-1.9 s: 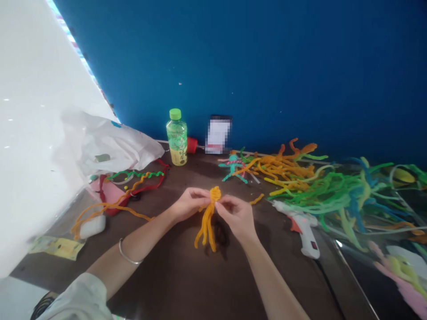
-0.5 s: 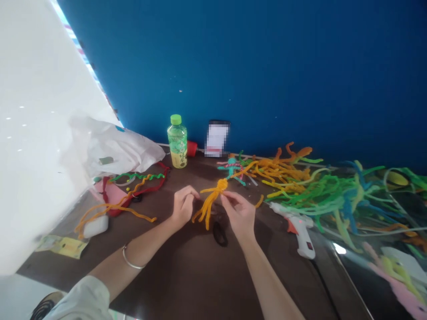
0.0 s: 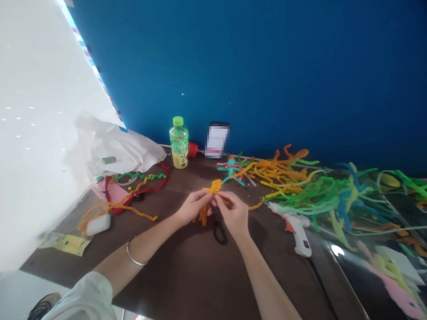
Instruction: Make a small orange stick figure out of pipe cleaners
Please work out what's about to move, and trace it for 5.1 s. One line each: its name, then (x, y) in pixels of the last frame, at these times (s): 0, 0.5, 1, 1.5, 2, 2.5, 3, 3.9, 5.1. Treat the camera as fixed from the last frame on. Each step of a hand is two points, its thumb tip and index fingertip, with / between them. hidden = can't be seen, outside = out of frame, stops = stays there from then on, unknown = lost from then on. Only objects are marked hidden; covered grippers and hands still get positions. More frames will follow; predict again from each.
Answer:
orange pipe cleaner figure: (210, 194) (210, 192) (212, 193) (211, 194) (210, 195) (209, 201) (210, 206) (205, 196) (206, 197)
left hand: (212, 195)/(214, 200) (206, 190)/(207, 200) (210, 195)/(211, 203) (209, 195)/(213, 197) (210, 195)/(210, 193) (211, 196)/(213, 198) (210, 199)/(213, 201) (204, 190)/(203, 188) (206, 190)/(205, 189)
right hand: (218, 197)/(216, 195) (221, 198)/(215, 193) (217, 196)/(215, 196) (217, 196)/(215, 198) (216, 195)/(214, 195) (217, 199)/(215, 202) (220, 200)/(218, 200) (210, 205)/(205, 199) (213, 189)/(211, 191)

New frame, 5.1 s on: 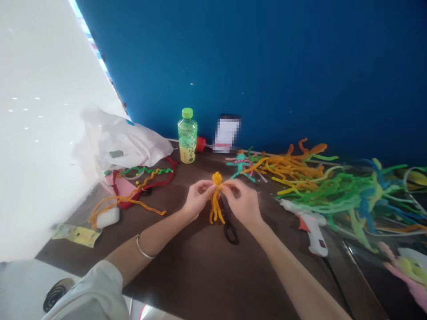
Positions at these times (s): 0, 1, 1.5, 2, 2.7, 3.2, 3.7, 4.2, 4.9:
right hand: (224, 185)/(222, 187) (219, 187)/(220, 188) (218, 197)/(212, 191) (222, 205)/(216, 196) (224, 196)/(217, 191) (224, 184)/(224, 186) (228, 185)/(224, 184) (223, 192)/(219, 193) (227, 186)/(224, 188)

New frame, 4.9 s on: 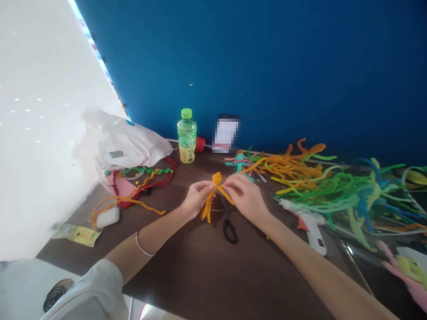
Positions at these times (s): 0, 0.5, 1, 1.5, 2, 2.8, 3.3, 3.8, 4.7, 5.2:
orange pipe cleaner figure: (213, 192) (213, 192) (215, 192) (214, 191) (216, 194) (220, 199) (219, 197) (214, 192) (212, 190) (215, 192)
left hand: (215, 185)/(214, 185) (215, 185)/(216, 185) (216, 186)/(214, 185) (216, 185)/(214, 185) (217, 188)/(216, 187) (225, 204)/(224, 201) (225, 200)/(224, 203) (221, 194)/(219, 198) (218, 188)/(218, 189) (222, 194)/(221, 196)
right hand: (226, 186)/(223, 188) (226, 188)/(222, 190) (220, 189)/(220, 196) (230, 196)/(224, 192) (226, 193)/(225, 199) (229, 198)/(236, 207) (229, 198)/(230, 201) (221, 193)/(223, 195) (226, 196)/(222, 195) (231, 187)/(230, 189)

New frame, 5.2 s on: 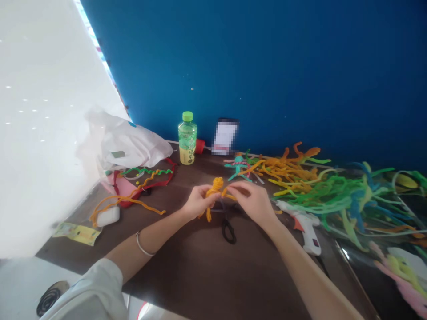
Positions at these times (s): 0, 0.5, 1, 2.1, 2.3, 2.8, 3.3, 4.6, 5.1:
left hand: (221, 194)/(220, 196) (217, 190)/(216, 194) (218, 188)/(216, 189) (219, 192)/(216, 194) (218, 190)/(215, 193) (217, 189)/(217, 188) (217, 188)/(212, 190) stops
right hand: (230, 188)/(228, 189) (220, 193)/(220, 199) (216, 196)/(214, 204) (226, 192)/(224, 197) (222, 195)/(224, 204) (217, 197)/(215, 206) (223, 197)/(220, 203) (216, 196)/(214, 204) (227, 197)/(225, 201)

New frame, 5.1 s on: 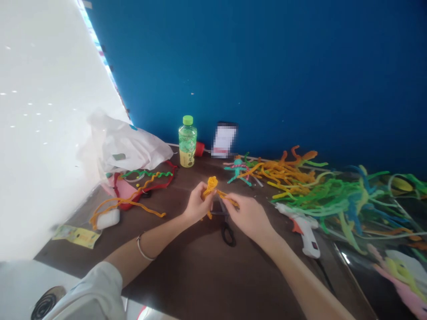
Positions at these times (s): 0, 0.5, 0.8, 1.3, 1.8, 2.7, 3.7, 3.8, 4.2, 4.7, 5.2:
left hand: (216, 190)/(210, 193) (217, 191)/(212, 192) (219, 195)/(215, 193) (218, 192)/(212, 191) (219, 193)/(215, 192) (215, 190)/(211, 190) (219, 192)/(212, 192) (220, 193)/(212, 192) (221, 198)/(213, 193) (218, 193)/(209, 189) (218, 192)/(210, 190)
right hand: (227, 200)/(224, 204) (229, 191)/(228, 194) (224, 192)/(223, 197) (214, 200)/(211, 208) (225, 198)/(226, 204) (218, 195)/(216, 202) (225, 197)/(224, 201) (226, 195)/(225, 198) (226, 192)/(226, 197) (219, 194)/(216, 203) (216, 201)/(215, 210)

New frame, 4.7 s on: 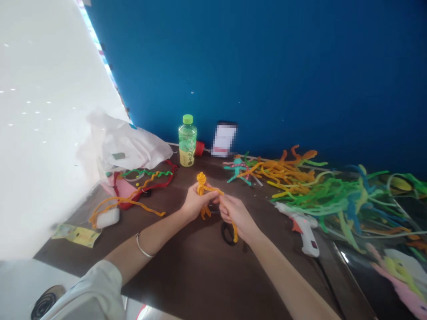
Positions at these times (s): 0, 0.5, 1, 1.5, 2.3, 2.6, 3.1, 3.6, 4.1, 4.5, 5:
right hand: (219, 194)/(216, 202) (216, 200)/(215, 209) (228, 196)/(229, 200) (227, 189)/(227, 193) (216, 194)/(214, 200) (219, 200)/(217, 202) (231, 192)/(228, 193) (224, 191)/(223, 196) (218, 197)/(217, 205) (223, 204)/(226, 213) (231, 191)/(229, 195)

